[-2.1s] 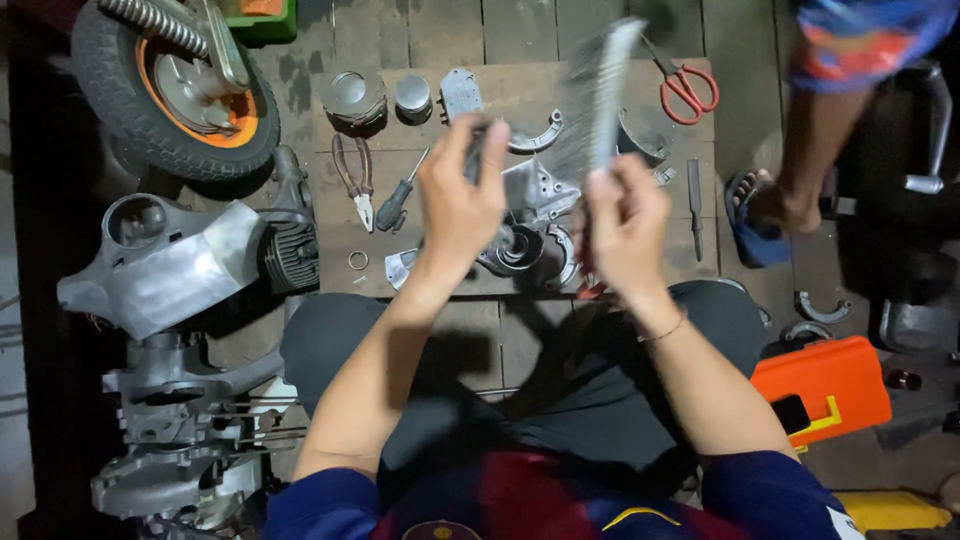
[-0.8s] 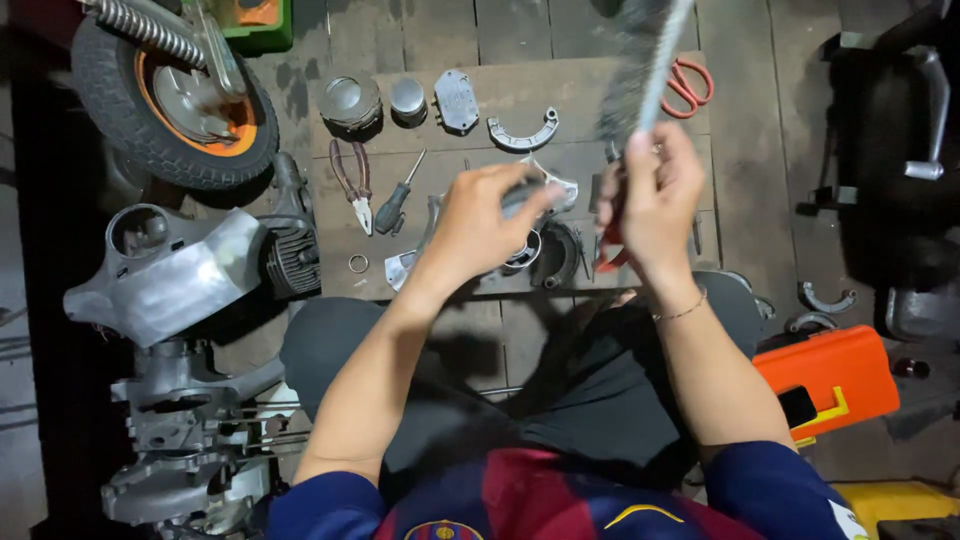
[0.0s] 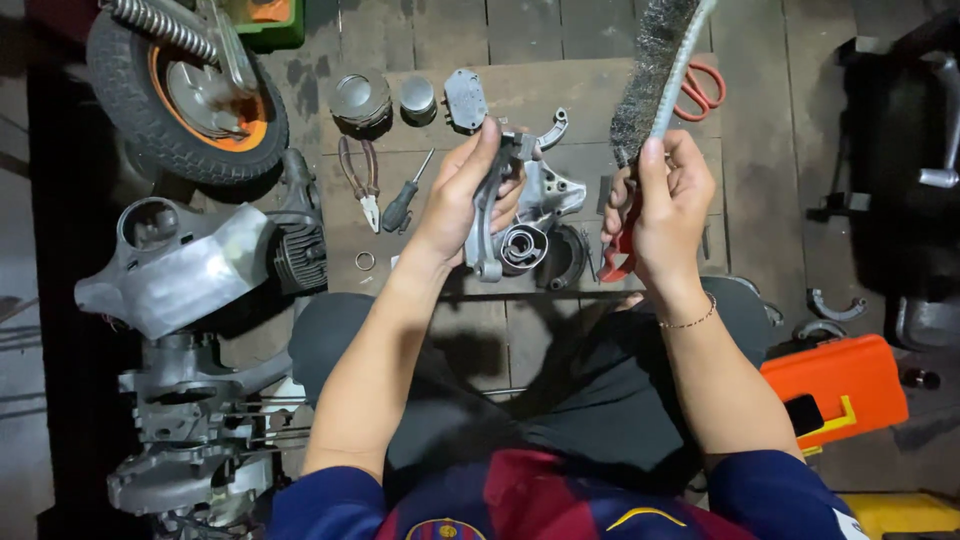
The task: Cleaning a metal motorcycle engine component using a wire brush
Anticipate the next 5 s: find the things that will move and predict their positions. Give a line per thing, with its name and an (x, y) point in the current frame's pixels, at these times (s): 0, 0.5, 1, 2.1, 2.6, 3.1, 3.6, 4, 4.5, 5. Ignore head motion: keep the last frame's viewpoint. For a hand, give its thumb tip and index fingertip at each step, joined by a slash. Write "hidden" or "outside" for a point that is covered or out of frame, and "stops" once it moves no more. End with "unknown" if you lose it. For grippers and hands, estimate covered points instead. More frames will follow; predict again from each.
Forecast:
wire brush with red handle: (655, 127) (637, 135) (602, 146) (613, 142) (571, 172) (638, 131) (630, 136) (628, 135) (617, 142) (629, 141)
curved grey metal brake shoe: (486, 202) (533, 197) (446, 154) (419, 136) (496, 178) (492, 165) (468, 161) (457, 154) (520, 184) (467, 148)
left hand: (492, 124)/(534, 136) (575, 177)/(567, 181) (458, 125)/(469, 131) (420, 109)/(438, 115) (506, 149)/(506, 157) (517, 148)/(510, 141) (488, 136)/(499, 135) (471, 123)/(486, 123) (543, 165)/(549, 163) (446, 113)/(491, 134)
right hand: (656, 141)/(634, 155) (635, 148)/(617, 164) (601, 164)/(587, 174) (610, 159)/(593, 176) (571, 189)/(558, 199) (638, 150)/(619, 166) (626, 152)/(607, 171) (625, 152)/(605, 166) (612, 161)/(594, 170) (626, 165)/(608, 172)

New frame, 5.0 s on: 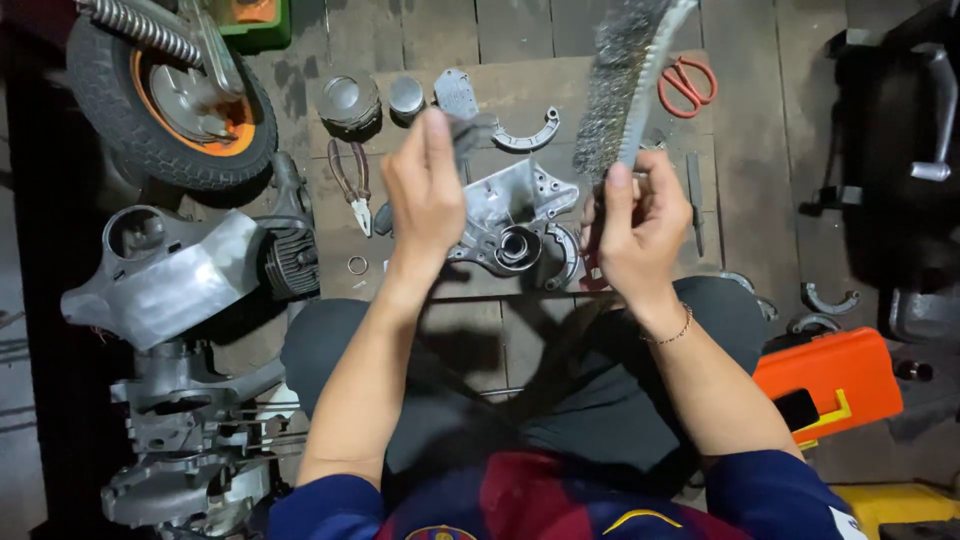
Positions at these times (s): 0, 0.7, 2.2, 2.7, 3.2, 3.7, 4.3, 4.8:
wire brush with red handle: (624, 143) (615, 144) (626, 141) (616, 142) (597, 149) (591, 154) (586, 156) (581, 157)
curved grey metal brake shoe: (458, 153) (502, 189) (483, 220) (474, 205) (446, 184) (452, 183) stops
left hand: (435, 117)/(483, 137) (488, 157)/(497, 183) (471, 119)/(517, 187) (436, 106)/(474, 159) (375, 111)/(436, 143) (405, 100)/(446, 131) (410, 105)/(451, 123) (422, 108)/(447, 141)
right hand: (621, 167)/(602, 174) (611, 164)/(595, 173) (626, 159)/(605, 172) (610, 163)/(604, 180) (595, 171)/(594, 195) (596, 172)/(595, 203) (593, 173)/(591, 205) (597, 178)/(572, 193)

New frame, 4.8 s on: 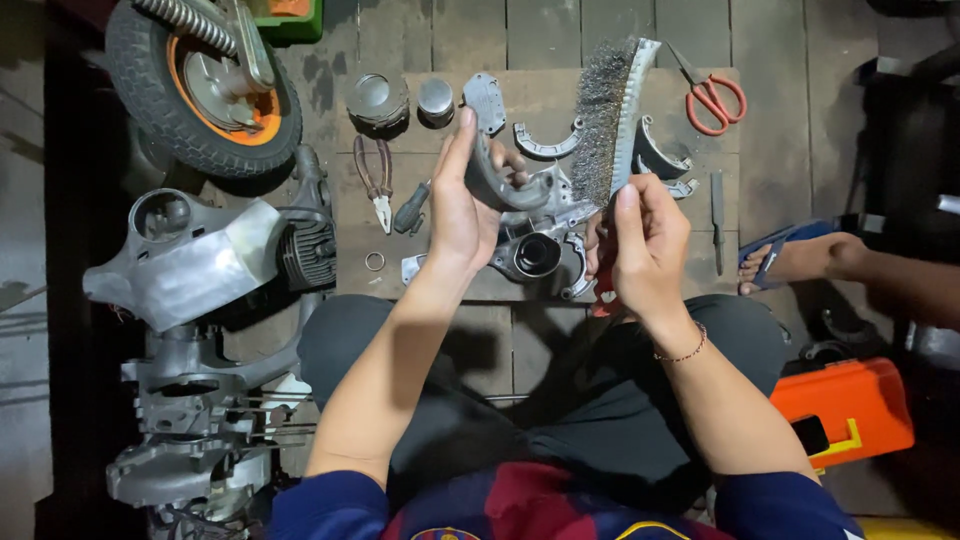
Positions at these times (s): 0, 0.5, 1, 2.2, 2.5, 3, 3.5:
wire brush with red handle: (618, 171) (623, 171) (623, 172) (654, 177) (690, 193) (649, 197) (633, 222)
curved grey metal brake shoe: (490, 185) (483, 198) (476, 203) (525, 193) (433, 181) (423, 193) (438, 222)
left hand: (463, 113)/(484, 147) (436, 114)/(475, 163) (411, 113)/(474, 166) (540, 179)/(517, 152) (453, 172)/(433, 141) (472, 209)/(437, 168) (486, 240)/(423, 192)
right hand: (633, 193)/(605, 206) (632, 193)/(607, 208) (627, 193)/(604, 203) (615, 189)/(636, 185) (670, 184)/(678, 205) (654, 226)/(672, 215) (646, 239)/(647, 225)

